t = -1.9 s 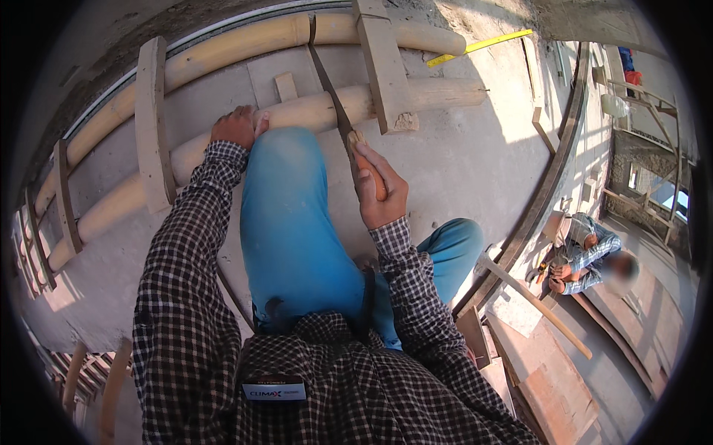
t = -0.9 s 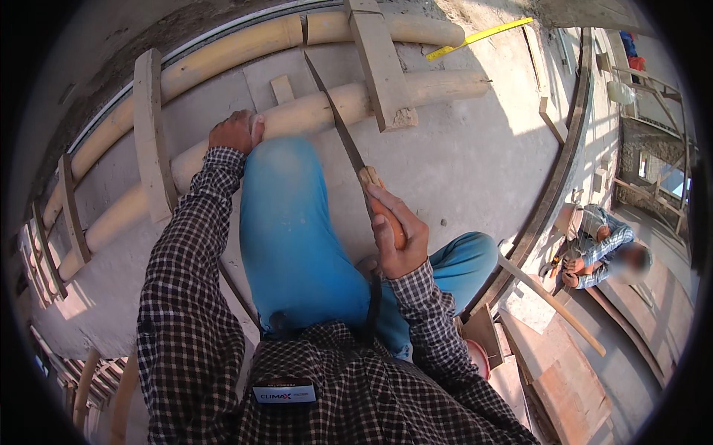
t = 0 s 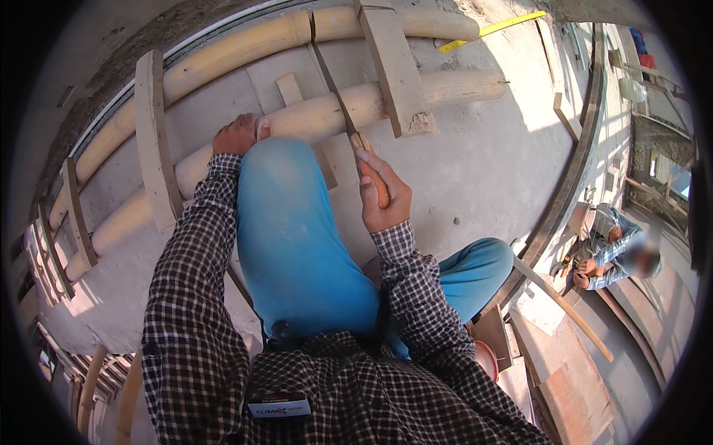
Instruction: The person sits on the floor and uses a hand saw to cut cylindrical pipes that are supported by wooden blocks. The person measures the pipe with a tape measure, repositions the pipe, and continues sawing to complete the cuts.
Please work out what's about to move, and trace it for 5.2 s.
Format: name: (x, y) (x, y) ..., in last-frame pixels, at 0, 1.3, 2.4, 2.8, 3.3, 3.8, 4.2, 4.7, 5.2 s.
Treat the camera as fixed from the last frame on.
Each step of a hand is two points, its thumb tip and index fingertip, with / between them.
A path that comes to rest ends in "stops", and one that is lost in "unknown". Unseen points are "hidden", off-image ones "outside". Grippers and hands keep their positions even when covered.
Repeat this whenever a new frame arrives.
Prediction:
hand saw with orange handle: (352, 131) (361, 148) (356, 158) (347, 122) (347, 129) (348, 134) (350, 124) (353, 143) (352, 142)
right hand: (361, 171)/(359, 145) (374, 189)/(368, 172) (382, 212)/(373, 193) (363, 169)/(357, 152) (365, 177)/(355, 166) (370, 183)/(357, 177) (364, 174)/(354, 169) (368, 197)/(357, 190) (368, 196)/(357, 188)

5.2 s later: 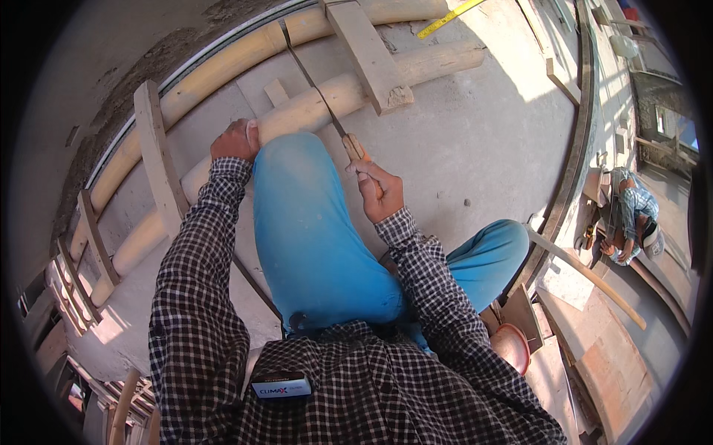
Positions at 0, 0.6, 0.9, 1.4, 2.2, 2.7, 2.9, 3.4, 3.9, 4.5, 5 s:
hand saw with orange handle: (342, 132) (339, 129) (367, 172) (369, 175) (341, 119) (360, 166) (372, 187) (402, 219) (475, 187) (411, 193) (411, 193)
bamboo ladder: (156, 165) (155, 161) (156, 160) (157, 160) (163, 151) (157, 155) (154, 152) (150, 132) (166, 141) (155, 156) (168, 217)
short bamboo ladder section with one rung: (368, 50) (368, 50) (368, 50) (368, 50) (368, 50) (368, 50) (368, 50) (368, 50) (368, 50) (384, 46) (406, 49)
left hand: (252, 127)/(245, 131) (247, 121)/(241, 125) (246, 123)/(242, 127) (244, 123)/(240, 130) (247, 117)/(242, 125) (238, 117)/(234, 123) (238, 116)/(232, 123) (231, 105)/(222, 106) (284, 124)/(271, 113) (274, 129)/(272, 109) (293, 129)/(292, 112)
right hand: (365, 182)/(353, 176) (358, 170)/(352, 151) (389, 236)/(388, 215) (383, 222)/(383, 209) (358, 175)/(357, 164) (380, 221)/(377, 210) (390, 243)/(385, 231) (406, 272)/(414, 251) (426, 227)/(439, 211) (373, 43)/(399, 37) (386, 27)/(414, 46)

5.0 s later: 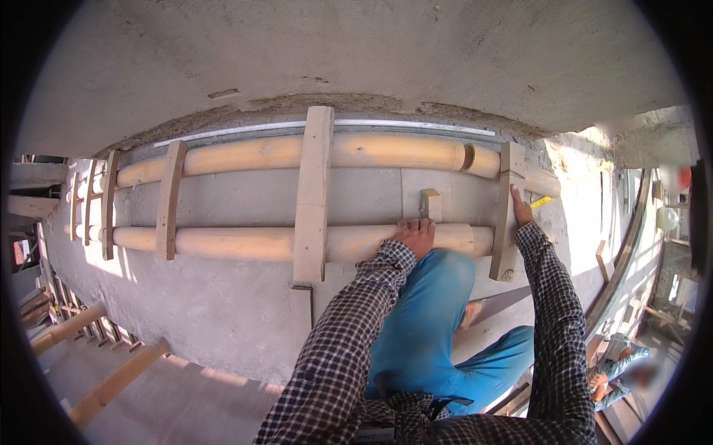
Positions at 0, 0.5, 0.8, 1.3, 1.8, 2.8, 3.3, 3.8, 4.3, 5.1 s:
bamboo ladder: (267, 243) (296, 206) (292, 194) (292, 180) (295, 156) (304, 168) (296, 192) (303, 196) (309, 195) (314, 166)
short bamboo ladder section with one rung: (510, 206) (509, 214) (536, 244) (580, 319) (578, 402) (456, 441) outside (500, 414) stops
yellow tape measure: (541, 202) (541, 202) (541, 202) (541, 202) (541, 202) (541, 202) (541, 202) (541, 202) (558, 184) (616, 299)
left hand: (420, 236)/(421, 220) (413, 232)/(411, 220) (400, 226)/(399, 215) (399, 211)/(397, 200) (399, 201)/(394, 186) (400, 205)/(396, 191) (393, 220)/(396, 205) (390, 226)/(396, 207) (387, 233)/(388, 212) (407, 228)/(413, 209)
right hand: (504, 182)/(510, 198) (514, 197)/(514, 216) (534, 237)/(526, 240) (594, 331)/(579, 306) (592, 417)/(589, 395) outside outside (552, 308)/(547, 313) (526, 192)/(527, 204) (578, 332)/(575, 333)

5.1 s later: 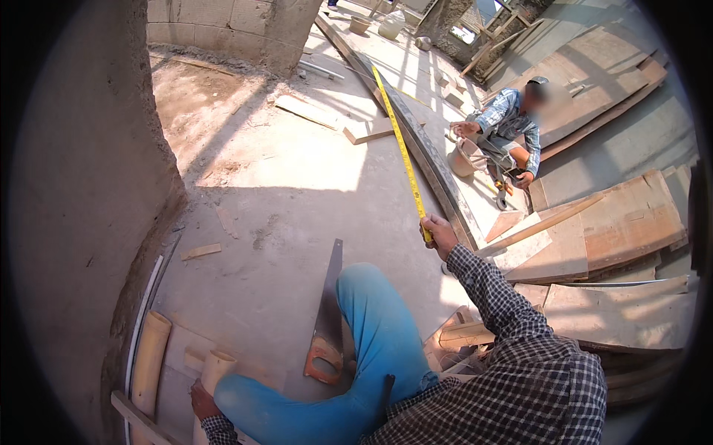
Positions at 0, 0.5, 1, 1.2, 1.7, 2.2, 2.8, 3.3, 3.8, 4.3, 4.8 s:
bamboo ladder: (150, 417) (169, 427) outside outside outside outside outside outside outside outside outside
yellow tape measure: (404, 156) (480, 182) hidden hidden hidden hidden hidden hidden hidden hidden hidden
left hand: (227, 367)/(213, 353) (208, 376)/(199, 366) (216, 390)/(190, 378) (185, 422)/(162, 430) (186, 428)/(178, 437) (208, 441)/outside (195, 442)/outside outside (221, 394)/(218, 402) (231, 371)/(229, 379) outside
right hand: (421, 220)/(420, 225) (475, 216)/(472, 217) (435, 215)/(429, 208) (332, 299)/(327, 289) (319, 339)/(317, 331) (331, 345)/(328, 336) (284, 361)/(283, 345) (266, 380)/(271, 366) (300, 281)/(307, 274) (334, 355)/(336, 339) (319, 394)/(312, 379)

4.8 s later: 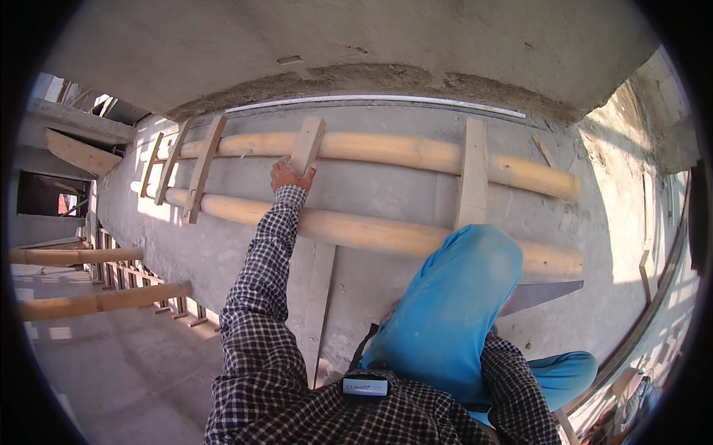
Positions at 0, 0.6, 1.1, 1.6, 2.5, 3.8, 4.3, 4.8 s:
hand saw with orange handle: (535, 295) (535, 295) (551, 288) (608, 278) (654, 260) (79, 153) (78, 162) (78, 159)
bamboo ladder: (305, 156) (310, 159) (312, 157) (314, 155) (310, 158) (85, 153) stops
left hand: (318, 172)/(294, 163) (318, 182)/(290, 173) (321, 181)/(292, 171) (314, 180)/(290, 173) (319, 183)/(294, 183) (161, 374)/(170, 375) (73, 285)/(77, 283) (86, 259)/(94, 263)
right hand: (460, 296)/(470, 286) (471, 303)/(479, 291) (508, 298)/(519, 288) (605, 266)/(616, 269) (649, 274)/(660, 264) unknown

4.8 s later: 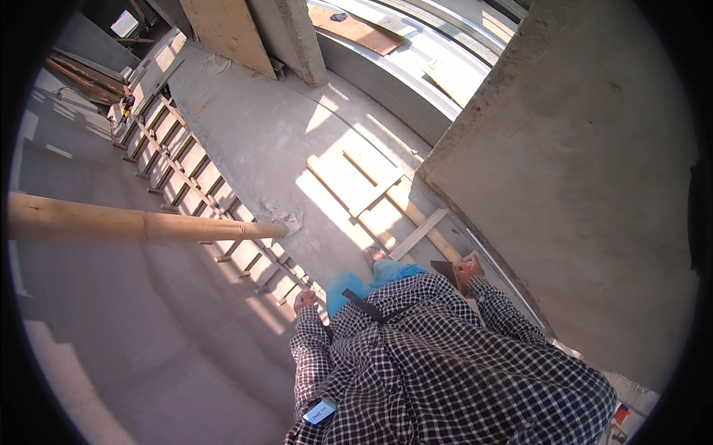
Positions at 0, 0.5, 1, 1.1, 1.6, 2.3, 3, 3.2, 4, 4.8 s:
hand saw with orange handle: (455, 273) (400, 238) (325, 250) (319, 241) (267, 196) (282, 178) (294, 189) (296, 181) (314, 159) (307, 158)
bamboo ladder: (384, 202) (384, 202) (384, 202) (384, 202) (384, 202) (384, 202) (373, 205) (384, 196) (377, 182) (370, 181)
left hand: (307, 288)/(308, 289) (254, 208)/(251, 210) (274, 90)/(274, 92) (289, 87)/(290, 88) (317, 99)/(323, 97) (306, 144)/(318, 143) (307, 163)/(318, 157) (308, 155)/(319, 150) (313, 154)/(323, 147) (328, 150)/(326, 144)
right hand: (458, 271)/(467, 263) (398, 249)/(400, 259) (314, 241)/(317, 251) (310, 231)/(309, 241) (257, 181)/(256, 190) (269, 162)/(265, 168) (279, 179)/(278, 188) (278, 174)/(275, 183) (291, 169)/(298, 172) (290, 170)/(302, 170)

